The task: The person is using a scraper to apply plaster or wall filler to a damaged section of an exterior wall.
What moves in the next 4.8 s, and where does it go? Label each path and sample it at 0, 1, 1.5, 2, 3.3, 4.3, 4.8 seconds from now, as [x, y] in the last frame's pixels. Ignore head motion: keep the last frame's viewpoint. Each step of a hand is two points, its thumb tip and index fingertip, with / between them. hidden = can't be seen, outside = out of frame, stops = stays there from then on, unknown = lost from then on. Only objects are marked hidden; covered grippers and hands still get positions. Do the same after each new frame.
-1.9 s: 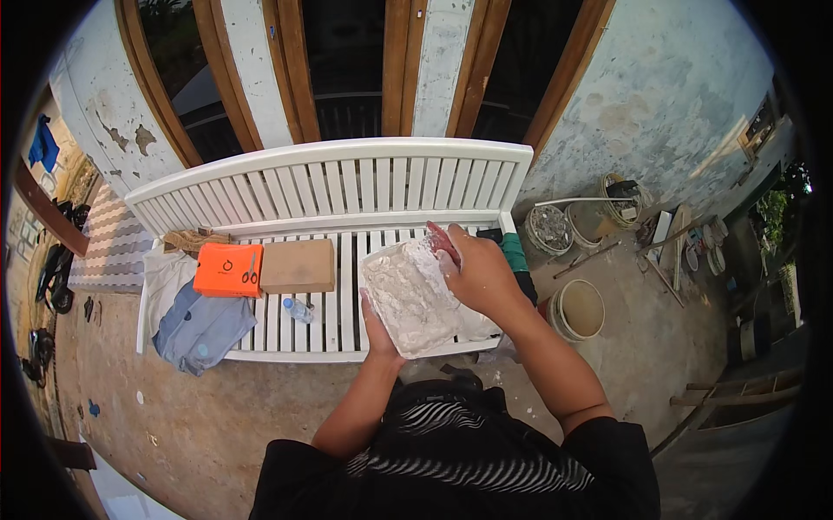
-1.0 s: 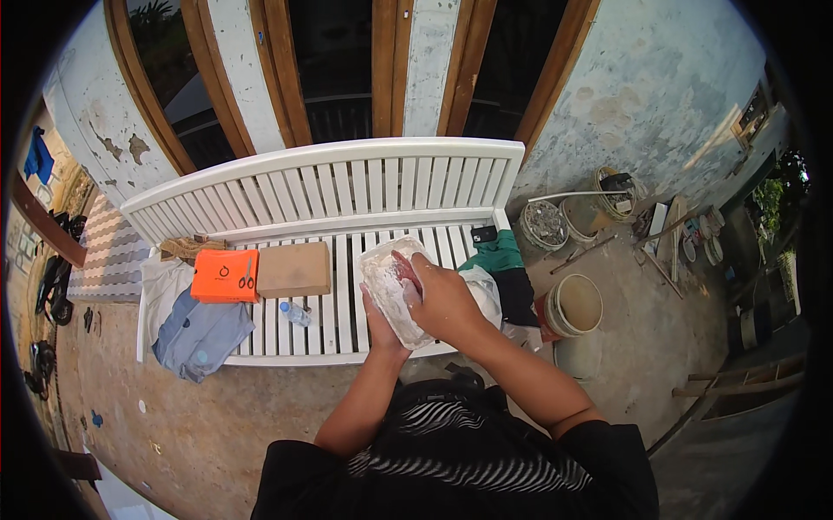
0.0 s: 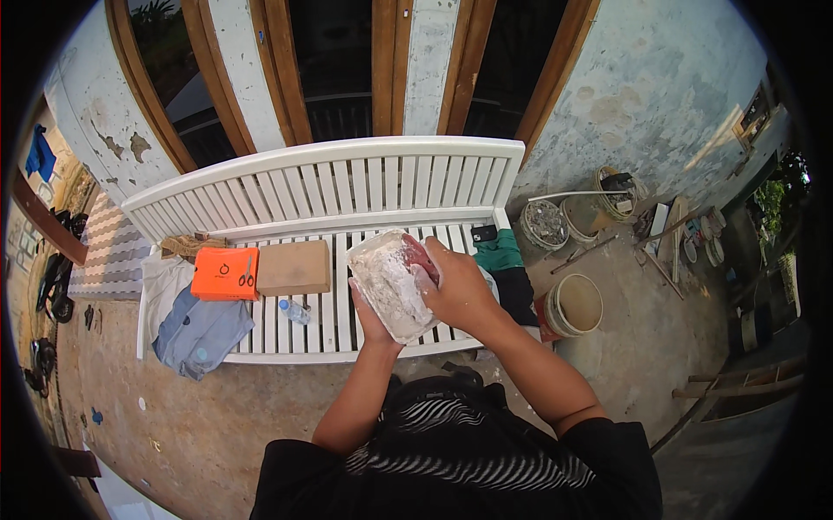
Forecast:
red-handled scraper: [411, 264] [386, 282] [396, 270] [415, 254] [412, 259] [389, 267] [392, 263]
right hand: [418, 274]/[425, 257] [396, 292]/[398, 273] [403, 282]/[409, 264] [419, 261]/[428, 246] [419, 269]/[425, 251] [399, 281]/[401, 261] [405, 271]/[403, 250]

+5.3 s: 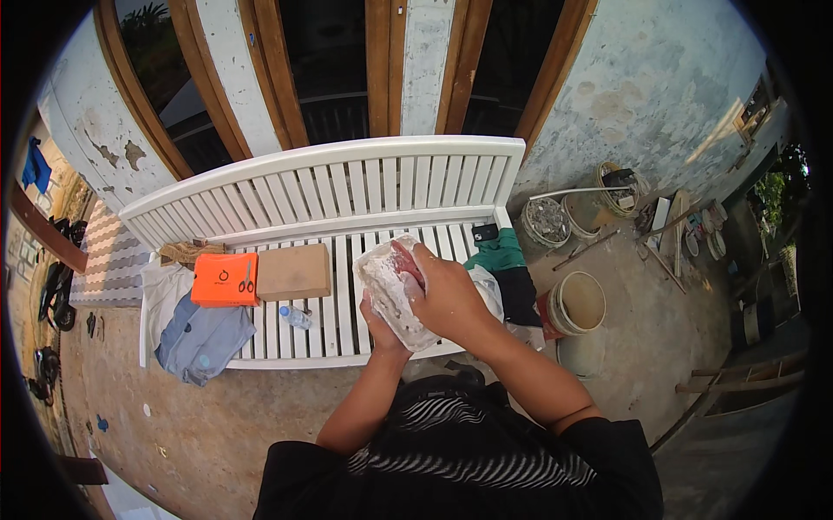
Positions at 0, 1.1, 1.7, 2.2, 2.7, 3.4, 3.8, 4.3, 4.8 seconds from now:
red-handled scraper: [400, 269] [415, 260] [413, 278] [413, 270] [412, 278] [388, 306] [430, 253] [415, 267] [439, 264]
left hand: [363, 287]/[392, 258] [358, 292]/[388, 261] [353, 289]/[386, 262] [362, 294]/[394, 269] [348, 294]/[379, 266] [356, 292]/[385, 268] [346, 287]/[384, 258] [358, 287]/[388, 257] [354, 287]/[384, 257]
right hand: [409, 282]/[413, 259] [424, 270]/[429, 253] [420, 291]/[426, 270] [424, 285]/[425, 260] [422, 288]/[428, 270] [403, 314]/[393, 291] [439, 268]/[442, 244] [419, 278]/[434, 269] [446, 273]/[453, 260]

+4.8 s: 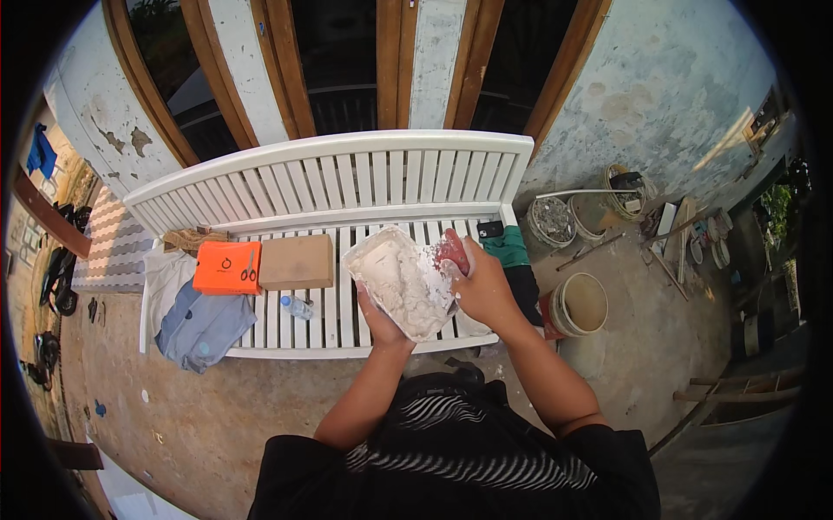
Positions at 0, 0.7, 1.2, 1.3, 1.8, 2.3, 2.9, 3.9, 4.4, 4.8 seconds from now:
red-handled scraper: [441, 259] [413, 260] [437, 263] [439, 263] [435, 264] [396, 300] [396, 290] [395, 287] [445, 240] [406, 277]
left hand: [355, 279]/[387, 250] [356, 282]/[388, 252] [360, 274]/[402, 250] [358, 276]/[402, 249] [352, 277]/[392, 250] [364, 275]/[397, 254] [362, 283]/[396, 260] [371, 280]/[399, 262] [360, 283]/[395, 259] [374, 284]/[403, 264]
right hand: [449, 269]/[456, 255] [423, 274]/[426, 252] [447, 272]/[448, 258] [449, 266]/[451, 252] [445, 274]/[454, 259] [410, 310]/[407, 287] [407, 302]/[407, 280] [410, 302]/[410, 276] [447, 256]/[453, 236] [415, 292]/[413, 268]

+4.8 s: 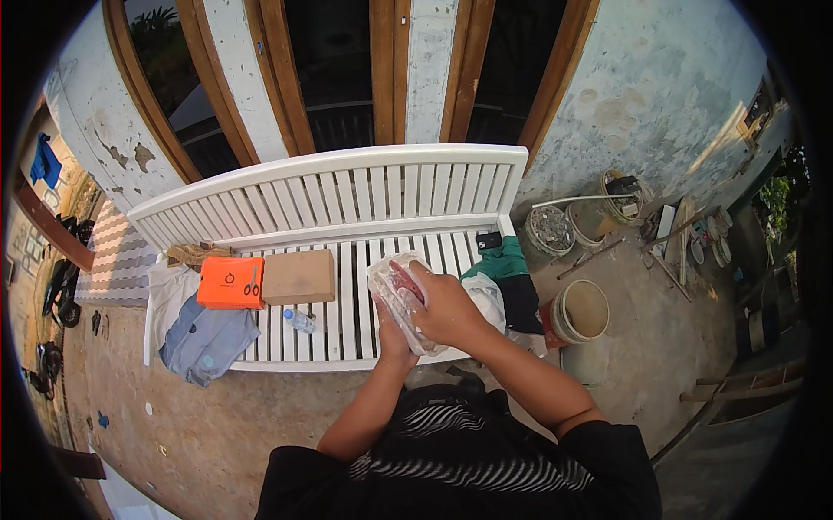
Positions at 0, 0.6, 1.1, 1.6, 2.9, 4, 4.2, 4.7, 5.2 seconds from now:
rectangular plastic tub of plaster: [410, 302] [403, 302] [401, 305] [397, 306] [400, 307] [423, 337] [420, 356] [437, 359] [423, 347]
red-handled scraper: [402, 286] [411, 278] [412, 273] [410, 273] [425, 282] [446, 294] [445, 320] [452, 339] [486, 319]
left hand: [373, 294]/[401, 275] [357, 292]/[393, 265] [350, 295]/[386, 267] [348, 295]/[387, 265] [357, 303]/[387, 276] [377, 337]/[404, 299] [374, 358]/[398, 317] [394, 367]/[409, 324] [374, 362]/[396, 315]
right hand: [411, 300]/[410, 277] [415, 291]/[422, 268] [418, 287]/[424, 264] [418, 285]/[432, 264] [429, 295]/[435, 273] [452, 300]/[461, 284] [449, 327]/[456, 304] [460, 350]/[466, 317] [496, 330]/[495, 296]

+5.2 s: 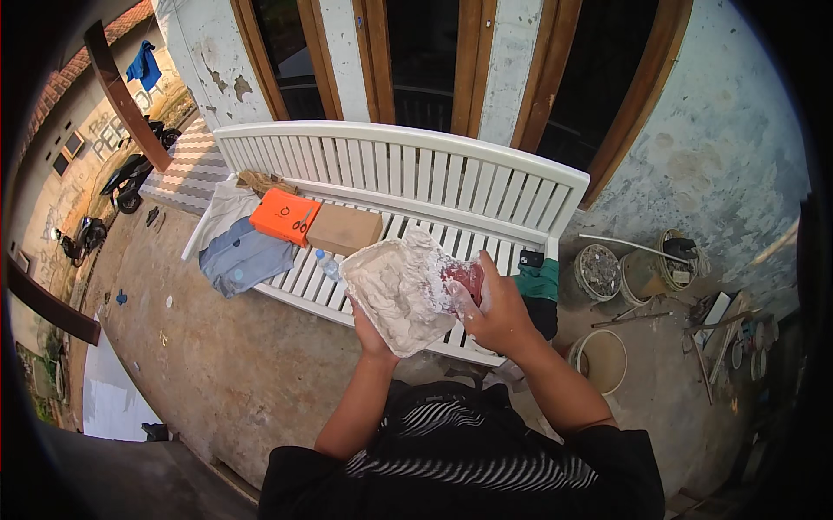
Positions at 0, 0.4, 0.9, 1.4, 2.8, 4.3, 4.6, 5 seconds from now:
rectangular plastic tub of plaster: [397, 296] [407, 303] [411, 294] [419, 296] [333, 285] [218, 293] [203, 301] [200, 287]
red-handled scraper: [449, 279] [441, 268] [453, 275] [459, 274] [358, 269] [219, 254] [197, 283] [196, 256]
left hand: [347, 288]/[386, 260] [360, 289]/[396, 262] [363, 284]/[402, 256] [371, 288]/[408, 261] [290, 277]/[322, 252] [187, 297]/[208, 268] [177, 308]/[194, 278] [171, 298]/[191, 265]
right hand: [453, 292]/[467, 263] [445, 277]/[453, 256] [457, 284]/[470, 261] [463, 284]/[470, 259] [359, 271]/[368, 246] [216, 262]/[225, 242] [200, 284]/[203, 264] [198, 256]/[200, 243]

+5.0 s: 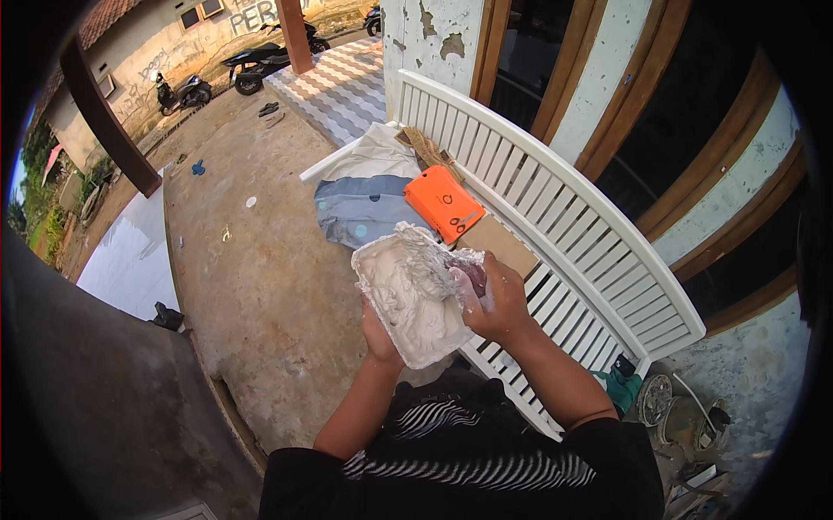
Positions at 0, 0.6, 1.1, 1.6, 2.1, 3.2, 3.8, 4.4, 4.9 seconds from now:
rectangular plastic tub of plaster: [413, 298] [498, 243] [533, 226] [530, 219] [521, 219] [507, 215] [518, 222] [513, 223] [525, 234]
red-handled scraper: [453, 273] [546, 222] [578, 223] [580, 191] [552, 200] [564, 187] [554, 190] [569, 195] [548, 198]
left hand: [356, 287]/[404, 257] [458, 222]/[492, 209] [503, 201]/[530, 195] [497, 194]/[523, 189] [490, 197]/[515, 188] [469, 196]/[497, 183] [482, 200]/[506, 190] [478, 201]/[505, 191] [492, 206]/[518, 199]
right hand: [456, 276]/[469, 262] [545, 226]/[555, 212] [577, 227]/[586, 216] [579, 196]/[590, 184] [552, 204]/[562, 184] [567, 192]/[574, 175] [556, 193]/[565, 177] [569, 198]/[580, 185] [549, 204]/[560, 193]

